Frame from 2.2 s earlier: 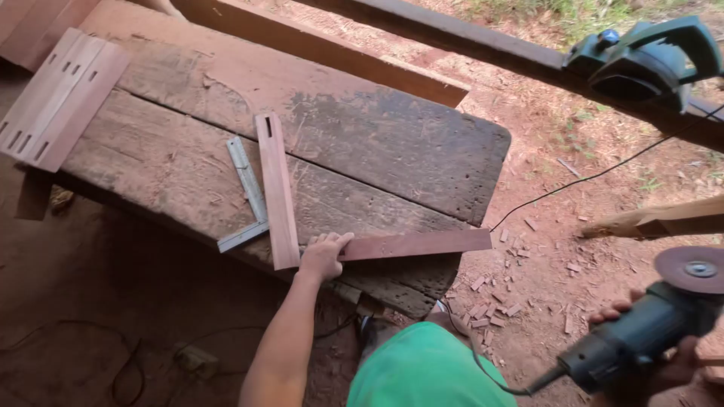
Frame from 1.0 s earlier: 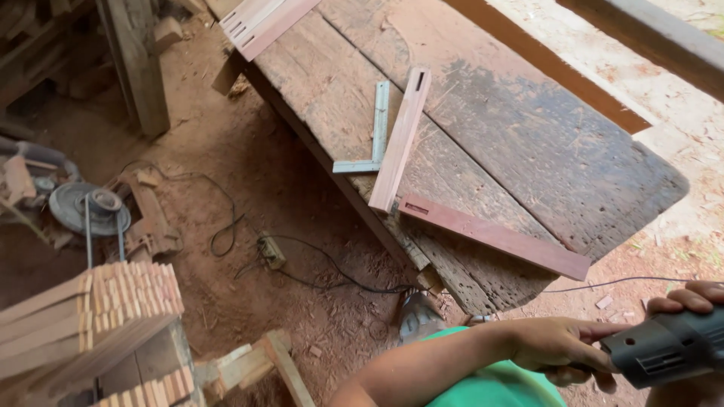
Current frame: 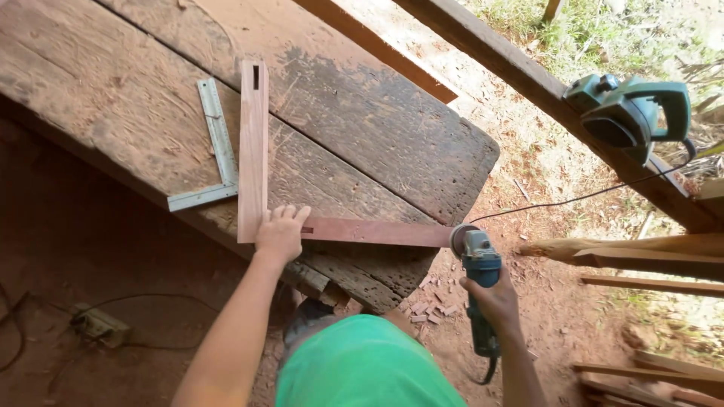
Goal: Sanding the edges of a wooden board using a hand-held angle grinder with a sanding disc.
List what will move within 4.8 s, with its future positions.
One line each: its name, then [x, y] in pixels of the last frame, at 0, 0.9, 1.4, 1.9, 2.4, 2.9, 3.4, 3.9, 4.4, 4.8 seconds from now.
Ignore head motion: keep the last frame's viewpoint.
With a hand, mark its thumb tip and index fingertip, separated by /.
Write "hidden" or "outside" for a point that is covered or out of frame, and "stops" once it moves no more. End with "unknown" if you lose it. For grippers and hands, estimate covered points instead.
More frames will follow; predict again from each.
blue angle grinder with sanding disc: [482, 277] [410, 267] [364, 268] [431, 269] [503, 274] [493, 277] [452, 270] [395, 271] [385, 271] [449, 271]
reddish wooden board with mortise slot: [373, 232] [367, 235] [382, 236] [378, 237] [387, 239] [393, 241] [394, 240] [388, 238] [397, 239] [397, 241]
left hand: [288, 234]/[308, 205] [288, 250]/[304, 225] [292, 251]/[306, 226] [291, 250]/[307, 225] [291, 254]/[306, 226] [311, 266]/[300, 224] [308, 265]/[307, 239] stops
right hand: [458, 283]/[483, 267] [381, 274]/[414, 252] [340, 279]/[371, 249] [400, 272]/[433, 252] [473, 268]/[502, 265] [463, 273]/[489, 272] [421, 269]/[454, 258] [369, 279]/[402, 254] [359, 279]/[391, 251] [419, 271]/[450, 260]

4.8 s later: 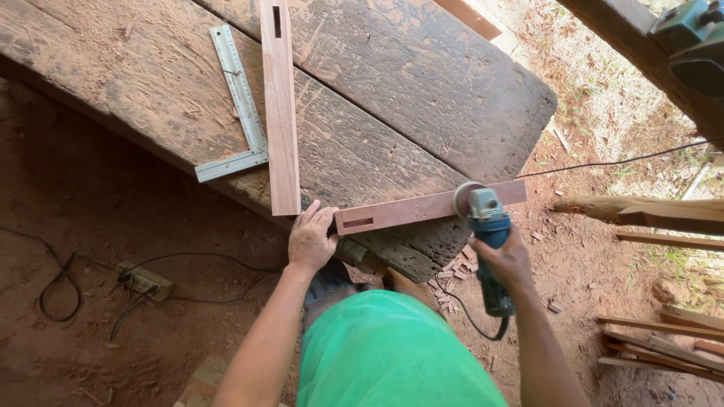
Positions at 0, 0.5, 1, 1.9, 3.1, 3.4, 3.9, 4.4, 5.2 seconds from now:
blue angle grinder with sanding disc: [492, 240] [527, 240] [476, 250] [464, 249] [395, 257] [368, 263] [410, 257] [388, 257] [367, 255]
right hand: [462, 241]/[491, 227] [497, 235]/[522, 232] [444, 253]/[478, 234] [434, 257]/[462, 233] [366, 266]/[401, 236] [341, 275]/[374, 239] [380, 262]/[413, 244] [358, 265]/[395, 239] [338, 266]/[375, 232]

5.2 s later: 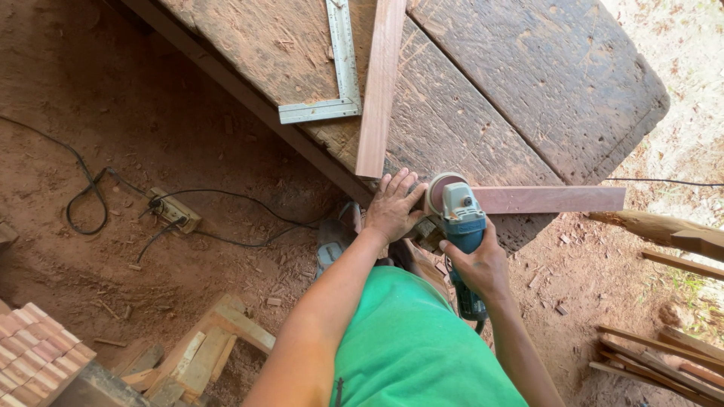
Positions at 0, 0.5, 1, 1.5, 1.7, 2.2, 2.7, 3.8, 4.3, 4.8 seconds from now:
blue angle grinder with sanding disc: [465, 239] [540, 249] [495, 249] [470, 250] [462, 248] [480, 250] [513, 252] [617, 275] [555, 242] [504, 236]
reddish wooden board with mortise slot: [525, 199] [515, 203] [523, 200] [521, 201] [521, 200] [522, 201] [523, 202] [516, 203] [504, 198] [518, 196]
right hand: [435, 244]/[474, 216] [512, 238]/[540, 236] [463, 250]/[500, 233] [440, 253]/[479, 228] [434, 254]/[472, 225] [450, 254]/[486, 229] [489, 256]/[517, 236] [601, 272]/[619, 261] [532, 237]/[556, 223] [480, 238]/[505, 215]

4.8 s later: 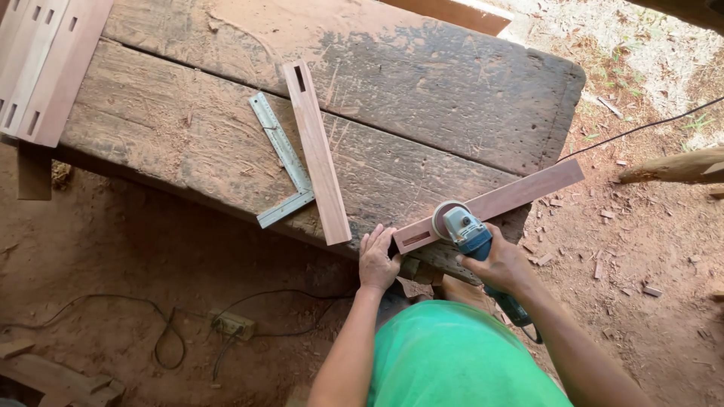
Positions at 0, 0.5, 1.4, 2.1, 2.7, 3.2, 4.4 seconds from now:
blue angle grinder with sanding disc: [480, 250] [440, 258] [514, 240] [488, 251] [565, 246] [518, 244] [546, 244]
reddish wooden board with mortise slot: [490, 205] [490, 205] [472, 211] [485, 207] [477, 212] [466, 218] [466, 221]
left hand: [401, 256]/[394, 229] [398, 257]/[392, 231] [402, 252]/[397, 228] [397, 255]/[395, 233] [402, 258]/[394, 236] [400, 258]/[394, 238] [385, 263]/[384, 241]
right hand: [454, 262]/[477, 229] [426, 274]/[441, 237] [482, 241]/[509, 223] [473, 260]/[495, 233] [541, 242]/[568, 232] [491, 250]/[516, 225] [520, 247]/[542, 223]

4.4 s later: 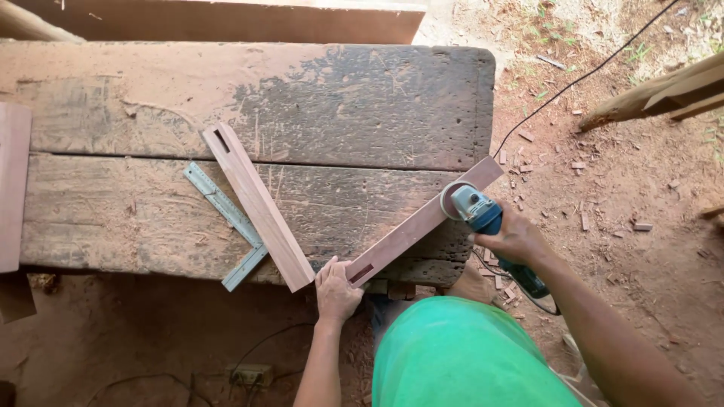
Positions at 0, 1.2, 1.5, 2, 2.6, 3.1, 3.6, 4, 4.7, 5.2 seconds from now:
blue angle grinder with sanding disc: [493, 230] [517, 203] [491, 214] [455, 243] [430, 263] [492, 229] [466, 254] [423, 277] [491, 231] [424, 263]
left hand: [356, 287]/[349, 266] [363, 274]/[353, 258] [367, 275]/[357, 256] [363, 276]/[357, 255] [363, 277]/[359, 257] stops
right hand: [467, 241]/[486, 208] [494, 208]/[516, 189] [459, 227]/[486, 198] [431, 259]/[451, 221] [410, 284]/[424, 239] [457, 243]/[487, 217] [436, 272]/[459, 241] [405, 298]/[416, 254] [457, 243]/[484, 222] [402, 284]/[420, 237]

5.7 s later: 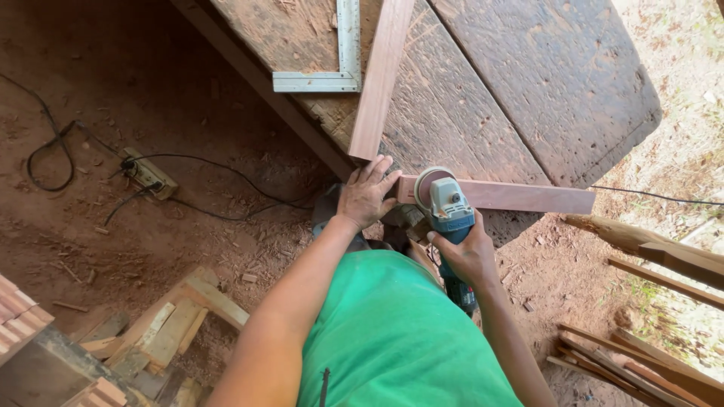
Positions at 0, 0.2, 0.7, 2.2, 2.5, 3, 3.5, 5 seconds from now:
blue angle grinder with sanding disc: [455, 233] [440, 230] [466, 237] [606, 259] [624, 270] [564, 250] [517, 234] [528, 253]
reddish wooden board with mortise slot: [496, 196] [495, 196] [489, 196] [491, 197] [497, 196] [517, 200] [521, 197] [502, 197]
left hand: [393, 203]/[398, 173] [395, 204]/[398, 173] [385, 203]/[390, 173] [393, 202]/[398, 173] [405, 203]/[409, 172] [417, 203]/[425, 172] [410, 202]/[420, 172] [407, 204]/[417, 173]
right hand: [425, 236]/[463, 207] [409, 238]/[444, 204] [439, 239]/[472, 214] [583, 244]/[599, 245] [611, 249]/[620, 256] [536, 237]/[557, 234] [492, 224]/[517, 214] [512, 239]/[535, 238]

